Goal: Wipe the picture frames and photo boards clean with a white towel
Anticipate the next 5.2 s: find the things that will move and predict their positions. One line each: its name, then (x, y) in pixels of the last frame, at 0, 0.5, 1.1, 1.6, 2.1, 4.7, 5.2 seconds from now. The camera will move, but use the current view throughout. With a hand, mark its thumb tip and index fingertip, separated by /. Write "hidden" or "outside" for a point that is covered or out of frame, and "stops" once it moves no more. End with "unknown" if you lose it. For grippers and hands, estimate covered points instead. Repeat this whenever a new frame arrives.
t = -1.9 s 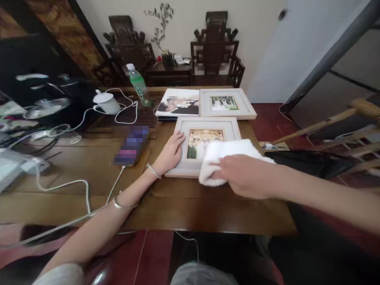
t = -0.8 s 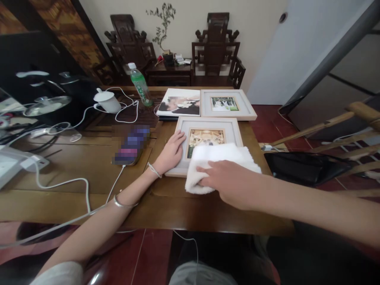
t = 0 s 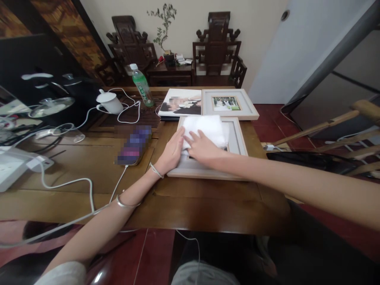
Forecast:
white towel: (204, 131) (204, 141) (197, 117) (242, 114) (259, 143) (243, 143) (233, 134)
left hand: (183, 138)/(186, 129) (178, 135)/(185, 128) (184, 146)/(195, 142) (180, 149)/(193, 142) (179, 148)/(192, 141) (182, 145)/(191, 138) (182, 147)/(192, 138)
right hand: (192, 152)/(190, 151) (197, 162)/(186, 159) (189, 134)/(180, 130) (236, 127)/(226, 128) (256, 160)/(237, 160) (237, 155)/(225, 157) (232, 146)/(212, 140)

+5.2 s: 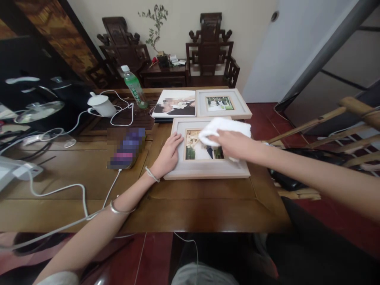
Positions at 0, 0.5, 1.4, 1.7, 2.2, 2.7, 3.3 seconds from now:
white towel: (227, 133) (220, 134) (217, 121) (222, 157) (206, 129) (238, 143) (201, 138)
left hand: (178, 147)/(187, 138) (178, 147)/(187, 138) (177, 147)/(186, 138) (177, 147)/(186, 138) (178, 145)/(185, 136) (177, 146)/(183, 134) (180, 141)/(181, 130)
right hand: (226, 145)/(207, 140) (220, 153)/(204, 151) (218, 138)/(200, 136) (227, 172)/(199, 177) (206, 147)/(191, 148) (237, 160)/(220, 169) (195, 157)/(188, 160)

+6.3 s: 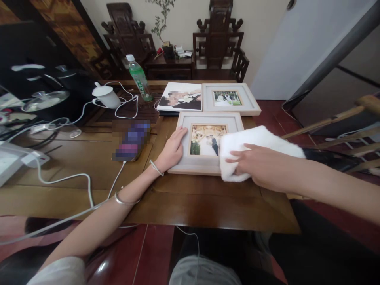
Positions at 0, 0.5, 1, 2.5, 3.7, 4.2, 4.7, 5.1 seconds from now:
white towel: hidden (225, 152) (255, 156) (205, 138) (248, 112) (254, 149) (248, 129) (240, 170)
left hand: (180, 144)/(189, 130) (180, 144)/(189, 130) (181, 144)/(189, 131) (185, 136)/(186, 125) (180, 145)/(192, 133) stops

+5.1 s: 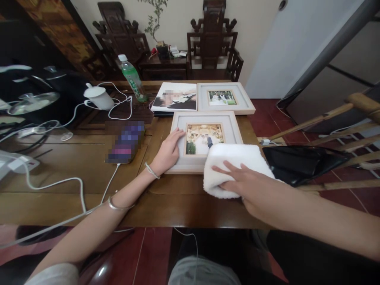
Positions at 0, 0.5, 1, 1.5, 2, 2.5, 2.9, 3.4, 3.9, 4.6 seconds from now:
white towel: (236, 169) (225, 112) (229, 165) (227, 110) (224, 164) (220, 109) (221, 150) (198, 140) (221, 107) (246, 136)
left hand: (177, 145)/(187, 134) (176, 145)/(188, 135) (178, 144)/(186, 134) (181, 143)/(184, 132) (182, 143)/(185, 132) (182, 143)/(186, 133) (182, 142)/(185, 133) (174, 132)/(179, 124) (179, 143)/(185, 131) (177, 146)/(187, 135)
right hand: (249, 193)/(214, 188) (228, 125)/(212, 123) (235, 191)/(208, 182) (227, 126)/(209, 119) (233, 189)/(199, 183) (224, 127)/(203, 119) (225, 169)/(201, 169) (194, 159)/(183, 158) (219, 122)/(210, 123) (245, 151)/(229, 152)

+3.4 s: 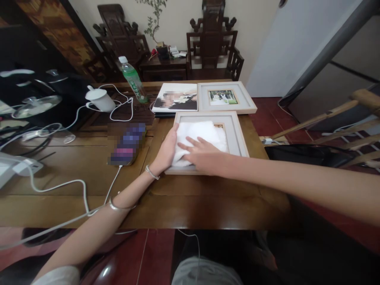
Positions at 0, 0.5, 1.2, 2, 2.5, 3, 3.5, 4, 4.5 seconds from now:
white towel: (199, 140) (222, 107) (248, 135) (243, 168) (227, 105) (233, 155) (226, 123) (230, 133) (227, 142)
left hand: (175, 132)/(180, 124) (180, 144)/(186, 131) (179, 147)/(188, 135) stops
right hand: (196, 160)/(184, 159) (220, 122)/(211, 123) (247, 151)/(231, 152) (245, 191)/(218, 185) (230, 120)/(212, 115) (235, 179)/(210, 170) (231, 139)/(206, 133) (235, 153)/(212, 151) (234, 163)/(204, 155)

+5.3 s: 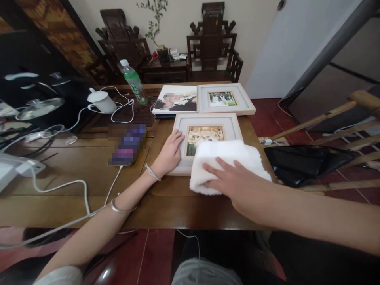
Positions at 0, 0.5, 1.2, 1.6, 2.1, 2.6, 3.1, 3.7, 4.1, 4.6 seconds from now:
white towel: (227, 165) (222, 115) (222, 172) (214, 124) (216, 147) (212, 147) (215, 132) (211, 134) (214, 118) (244, 139)
right hand: (238, 195)/(202, 185) (225, 134)/(203, 125) (234, 203)/(195, 190) (220, 141)/(196, 132) (223, 167)/(195, 163) (220, 166)/(191, 161) (220, 149)/(197, 146) (212, 150)/(194, 148) (212, 135)/(201, 134) (239, 158)/(228, 160)

